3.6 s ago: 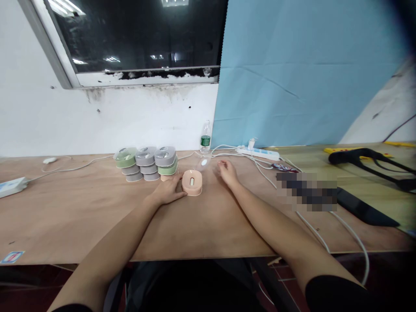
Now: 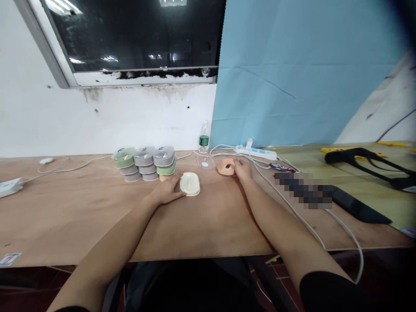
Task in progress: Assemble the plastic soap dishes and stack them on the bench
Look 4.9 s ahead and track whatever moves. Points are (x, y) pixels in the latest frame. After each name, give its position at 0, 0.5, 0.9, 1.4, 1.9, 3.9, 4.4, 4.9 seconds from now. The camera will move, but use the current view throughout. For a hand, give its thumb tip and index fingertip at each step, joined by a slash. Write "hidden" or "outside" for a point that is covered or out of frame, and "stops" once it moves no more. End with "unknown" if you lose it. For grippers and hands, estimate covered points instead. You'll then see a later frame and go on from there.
peach slotted soap dish insert: (226, 167) (230, 162) (230, 163) (224, 163) (225, 161) (219, 160) stops
cream soap dish base: (190, 184) (190, 184) (190, 184) (190, 184) (190, 184) (240, 154) (236, 161) (234, 161)
gray slotted soap dish insert: (164, 159) (164, 159) (164, 159) (164, 159) (164, 159) (166, 158) (165, 158) (173, 160)
left hand: (186, 194)/(183, 175) (185, 194)/(184, 175) (186, 194)/(184, 176) (185, 194)/(184, 176) (186, 195)/(184, 176) (169, 170)/(168, 162) (165, 170)/(161, 155) (171, 173)/(167, 159)
right hand: (234, 158)/(234, 162) (227, 164)/(237, 155) (229, 165)/(234, 156) (219, 169)/(226, 162) (226, 168)/(228, 165) (253, 158)/(253, 157) (244, 161)/(249, 162) (241, 163)/(241, 166)

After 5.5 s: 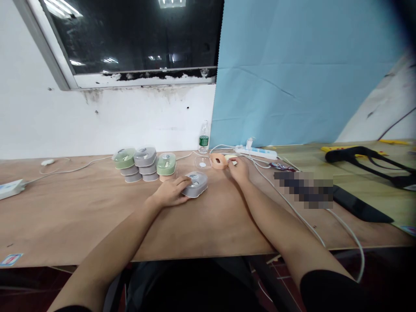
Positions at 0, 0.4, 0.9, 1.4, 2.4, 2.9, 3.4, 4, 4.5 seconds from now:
clear plastic soap dish lid: (194, 181) (193, 184) (191, 179) (194, 172) (203, 163) stops
gray slotted soap dish insert: (195, 185) (193, 188) (190, 187) (189, 184) (191, 182) (191, 182) (190, 170) (225, 148) (221, 154)
cream soap dish base: hidden (194, 201) (193, 200) (193, 194) (196, 192) (196, 191) (193, 187) stops
left hand: (190, 198)/(194, 183) (190, 200)/(191, 180) (188, 198)/(188, 175) (188, 191)/(185, 169) (189, 197)/(186, 179) (188, 197)/(186, 180) (185, 187)/(182, 168) (186, 189)/(187, 177) (186, 192)/(188, 181)
right hand: (229, 161)/(229, 161) (199, 180)/(197, 173) (198, 179)/(195, 169) (201, 172)/(203, 157) (207, 167)/(205, 162) (205, 168)/(203, 164) (207, 166)/(202, 163) (223, 159)/(226, 155) (225, 162)/(222, 161)

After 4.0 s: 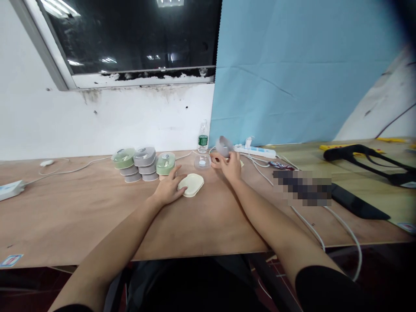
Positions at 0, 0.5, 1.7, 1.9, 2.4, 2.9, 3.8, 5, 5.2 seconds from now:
gray slotted soap dish insert: (224, 147) (220, 153) (217, 156) stops
cream soap dish base: (191, 185) (192, 184) (192, 185) (192, 184) (192, 185) (192, 184) (235, 144) (234, 158) (233, 158)
left hand: (186, 188)/(186, 176) (186, 191)/(187, 180) (187, 195)/(188, 182) (188, 195)/(188, 182) (188, 195)/(188, 182) (188, 197)/(185, 184) (177, 177)/(176, 168) (171, 175)/(166, 162) (170, 175)/(165, 163)
right hand: (222, 158)/(225, 154) (224, 161)/(221, 160) (224, 160)/(222, 160) (224, 160)/(222, 160) (224, 160)/(222, 159) (222, 159)/(223, 154) (244, 152)/(244, 147) (238, 166)/(236, 164) (238, 165)/(236, 165)

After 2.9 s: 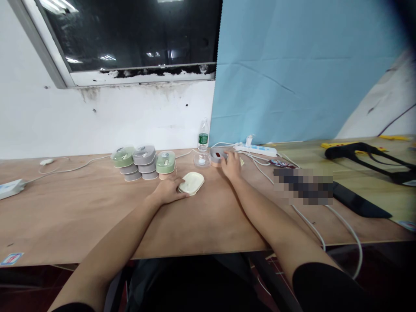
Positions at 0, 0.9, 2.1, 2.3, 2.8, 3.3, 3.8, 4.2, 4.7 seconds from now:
cream soap dish base: (192, 183) (235, 143) (234, 156) (234, 157) (234, 157) (230, 156) (235, 157) stops
clear plastic soap dish lid: (166, 159) (166, 159) (166, 158) (167, 159) (170, 160) (185, 172) (188, 179) (182, 169) (201, 155)
green slotted soap dish insert: (166, 164) (166, 164) (167, 163) (167, 163) (171, 165) (185, 176) (189, 185) stops
left hand: (188, 196)/(186, 183) (177, 176)/(176, 167) (171, 174)/(166, 161) (170, 174)/(165, 162) (172, 174)/(164, 161) (182, 186)/(179, 170) (185, 191)/(183, 174) (168, 169)/(170, 172) (183, 186)/(180, 174)
right hand: (222, 157)/(223, 153) (244, 151)/(244, 146) (238, 164)/(236, 163) (238, 164)/(236, 164) (238, 164)/(239, 156) (227, 155)/(228, 148) (196, 181)/(194, 171) (194, 178)/(190, 167) (205, 163)/(204, 161)

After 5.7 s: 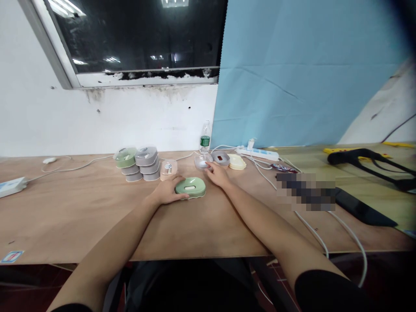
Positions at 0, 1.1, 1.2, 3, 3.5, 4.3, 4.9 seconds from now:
green slotted soap dish insert: (190, 187) (186, 177) (187, 177) (199, 149) (222, 154) (219, 156) (219, 155)
cream soap dish base: (192, 198) (190, 185) stops
left hand: (188, 197)/(187, 179) (185, 186)/(181, 174) (184, 184)/(180, 173) (177, 178)/(181, 174) (184, 185)/(184, 181) (186, 191)/(184, 182) (186, 193)/(184, 181)
right hand: (207, 169)/(205, 163) (203, 173)/(197, 167) (203, 174)/(196, 167) (207, 166)/(205, 162) (223, 160)/(223, 158) (224, 161)/(226, 153) (224, 162)/(225, 155)

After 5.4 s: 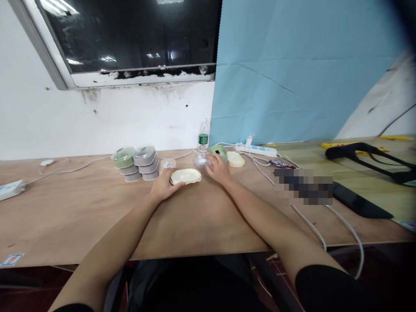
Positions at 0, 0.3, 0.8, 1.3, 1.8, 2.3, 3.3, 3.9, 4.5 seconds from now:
cream soap dish base: (186, 177) (184, 174) (235, 141) (236, 154) stops
clear plastic soap dish lid: (167, 165) (167, 165) (168, 165) (173, 167) (175, 167) (175, 167) (180, 174) (181, 162) (200, 157)
peach soap dish with base: (167, 167) (167, 167) (169, 170) (175, 171) (176, 172) (176, 171) (182, 180) stops
left hand: (185, 185)/(180, 170) (171, 171)/(173, 178) (175, 176)/(171, 168) (179, 184)/(176, 170) (180, 185)/(178, 171) (180, 185)/(178, 171) (183, 187)/(182, 170) (175, 174)/(174, 164) (178, 176)/(177, 170)
right hand: (210, 163)/(208, 154) (196, 176)/(189, 169) (238, 152)/(245, 146) (242, 155)/(243, 156) (242, 158)/(246, 156) (239, 160)/(242, 158) (189, 183)/(183, 177) (194, 174)/(190, 166) (204, 163)/(203, 160)

